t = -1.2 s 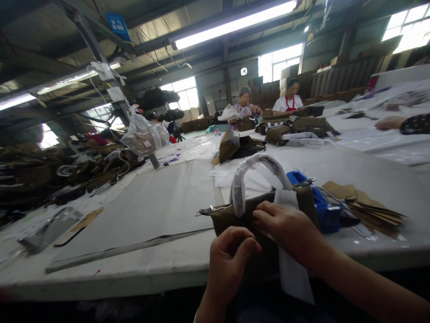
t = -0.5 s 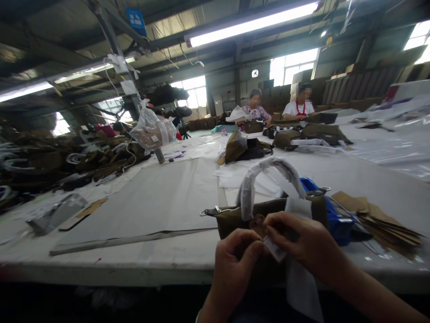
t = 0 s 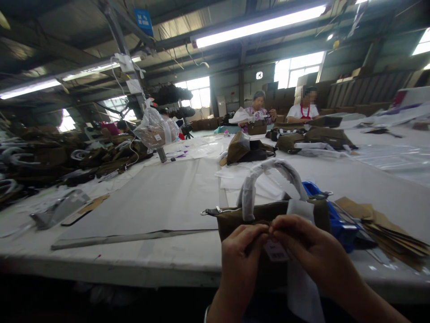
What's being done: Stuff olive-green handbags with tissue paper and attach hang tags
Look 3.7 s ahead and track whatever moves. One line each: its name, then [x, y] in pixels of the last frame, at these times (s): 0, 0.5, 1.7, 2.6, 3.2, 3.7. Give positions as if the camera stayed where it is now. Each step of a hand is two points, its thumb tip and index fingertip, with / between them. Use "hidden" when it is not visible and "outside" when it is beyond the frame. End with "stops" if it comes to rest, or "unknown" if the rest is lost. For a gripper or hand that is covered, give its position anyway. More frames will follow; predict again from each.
brown hang tag with barcode label: [275, 249] [277, 251] [273, 250] [271, 246] [270, 246] [258, 232]
left hand: [266, 236]/[273, 231] [270, 237]/[274, 236] [264, 242]/[266, 239] [262, 241]/[266, 243] [262, 242]/[267, 245] [228, 231]/[212, 215]
right hand: [274, 233]/[272, 229] [276, 238]/[275, 231] [273, 236]/[273, 237] [272, 237]/[270, 239] [284, 243]/[273, 243] [307, 234]/[320, 210]

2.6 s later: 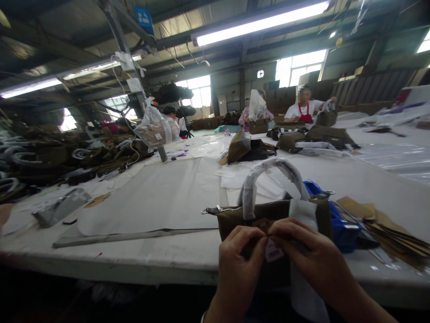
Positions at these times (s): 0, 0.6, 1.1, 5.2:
brown hang tag with barcode label: [272, 246] [271, 246] [259, 231] hidden
left hand: [263, 240]/[267, 242] [264, 241]/[268, 245] [228, 230]/[213, 214] unknown
right hand: [273, 236]/[271, 238] [285, 243]/[275, 242] [308, 234]/[321, 210] [253, 146]/[256, 146]

